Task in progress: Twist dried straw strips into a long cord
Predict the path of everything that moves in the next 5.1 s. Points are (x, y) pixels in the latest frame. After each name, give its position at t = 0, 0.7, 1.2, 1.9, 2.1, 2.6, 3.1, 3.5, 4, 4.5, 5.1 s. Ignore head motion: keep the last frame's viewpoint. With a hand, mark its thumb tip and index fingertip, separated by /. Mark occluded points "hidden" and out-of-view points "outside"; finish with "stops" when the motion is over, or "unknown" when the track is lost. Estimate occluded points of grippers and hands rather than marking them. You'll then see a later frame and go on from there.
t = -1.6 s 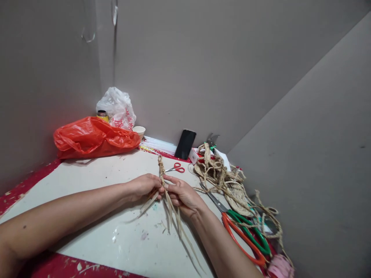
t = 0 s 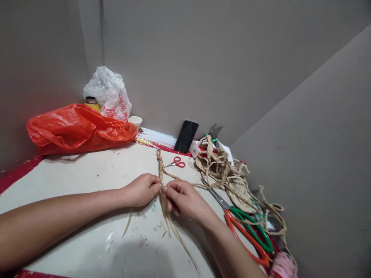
left hand: (160, 187)/(158, 196) (165, 189)/(159, 197) (168, 189)/(158, 198) (158, 194)/(158, 204) (160, 196)/(161, 203) (152, 183)/(155, 186) (161, 189)/(158, 196) (159, 189)/(159, 202) (160, 191)/(156, 199) (163, 197)/(154, 200) (166, 193)/(156, 200)
right hand: (162, 187)/(167, 202) (150, 230)/(154, 245) (156, 184)/(162, 199) (157, 187)/(161, 198) (156, 188)/(167, 202) (158, 192)/(159, 197) (160, 192)/(161, 197) (158, 193)/(159, 204) (167, 196)/(172, 210) (154, 217)/(153, 224) (158, 185)/(162, 206)

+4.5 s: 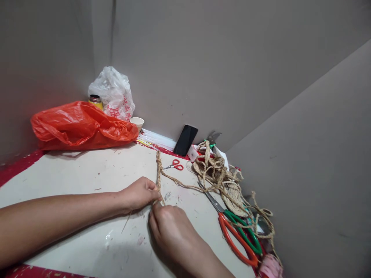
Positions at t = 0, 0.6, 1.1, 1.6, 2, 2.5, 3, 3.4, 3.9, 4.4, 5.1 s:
left hand: (163, 197)/(155, 200) (166, 193)/(156, 200) (160, 195)/(156, 202) (154, 207)/(153, 208) (159, 203)/(153, 211) (160, 195)/(159, 203) (158, 195)/(154, 202) (161, 193)/(154, 202) (167, 196)/(159, 201) (161, 198)/(157, 205) (150, 223)/(152, 220)
right hand: (153, 216)/(152, 223) (159, 186)/(161, 206) (159, 190)/(167, 202) (157, 190)/(168, 206) (160, 191)/(162, 199) (157, 195)/(160, 207) (162, 198)/(166, 209) (153, 207)/(152, 221) (168, 183)/(165, 193) (158, 191)/(165, 210) (154, 193)/(160, 206)

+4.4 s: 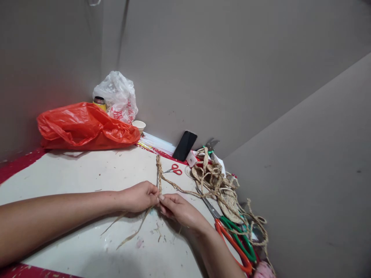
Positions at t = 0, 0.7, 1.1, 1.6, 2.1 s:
left hand: (161, 201)/(157, 208) (150, 226)/(152, 223) (157, 189)/(156, 199) (158, 198)/(156, 210) (158, 198)/(155, 205)
right hand: (159, 195)/(165, 214) (155, 196)/(160, 209) (160, 196)/(158, 204) (158, 199)/(156, 211) (160, 205)/(165, 219)

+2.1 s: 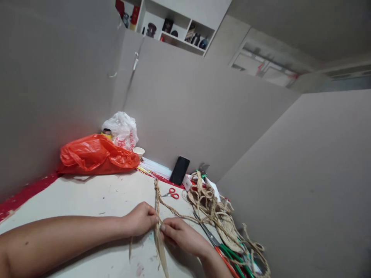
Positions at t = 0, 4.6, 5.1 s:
right hand: (160, 226)/(165, 242) (106, 154)/(103, 155) (113, 151)/(114, 155)

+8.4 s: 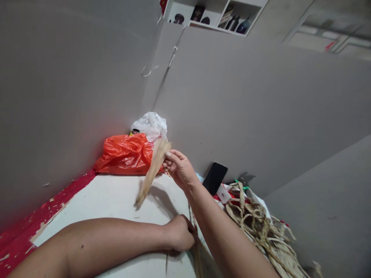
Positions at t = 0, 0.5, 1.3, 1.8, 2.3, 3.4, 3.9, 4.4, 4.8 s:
wide dried straw husk: (153, 170) outside outside outside outside outside (217, 248) (130, 191) (130, 191)
thin dried straw strip: hidden hidden hidden hidden hidden (207, 266) (208, 266) (210, 266) outside
left hand: (197, 240)/(198, 246) (205, 235)/(198, 240) (205, 228)/(199, 238) (202, 227)/(198, 238) (203, 226)/(198, 236) (198, 228)/(198, 238) unknown
right hand: (166, 154)/(167, 155) (216, 245)/(215, 249) (202, 259)/(203, 264) (197, 251)/(200, 270) (199, 253)/(203, 268) outside (222, 213)/(231, 231) (182, 174)/(175, 183) (217, 239)/(218, 245)

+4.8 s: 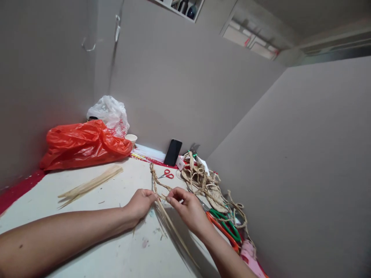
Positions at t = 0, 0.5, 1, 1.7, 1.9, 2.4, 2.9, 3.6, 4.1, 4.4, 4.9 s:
thin dried straw strip: (176, 233) (175, 230) (171, 229) (172, 252) (176, 259) (146, 233) (141, 235) (139, 237) (126, 262) (149, 211) (135, 234)
left hand: (161, 195)/(157, 203) (163, 194)/(159, 205) (164, 197)/(160, 206) (162, 196)/(162, 206) (161, 199)/(162, 203) (162, 196)/(161, 202) (162, 197)/(163, 203) (156, 199)/(154, 207) (156, 213)/(154, 213) (149, 258)/(156, 256) (165, 203)/(160, 208)
right hand: (168, 198)/(169, 202) (166, 201)/(169, 205) (166, 200)/(166, 204) (161, 202)/(160, 205) (158, 205)/(158, 207) (161, 192)/(158, 201) (159, 194)/(160, 206) (156, 197)/(158, 207) (156, 201)/(165, 210) (157, 200)/(157, 207) (159, 198)/(164, 207)

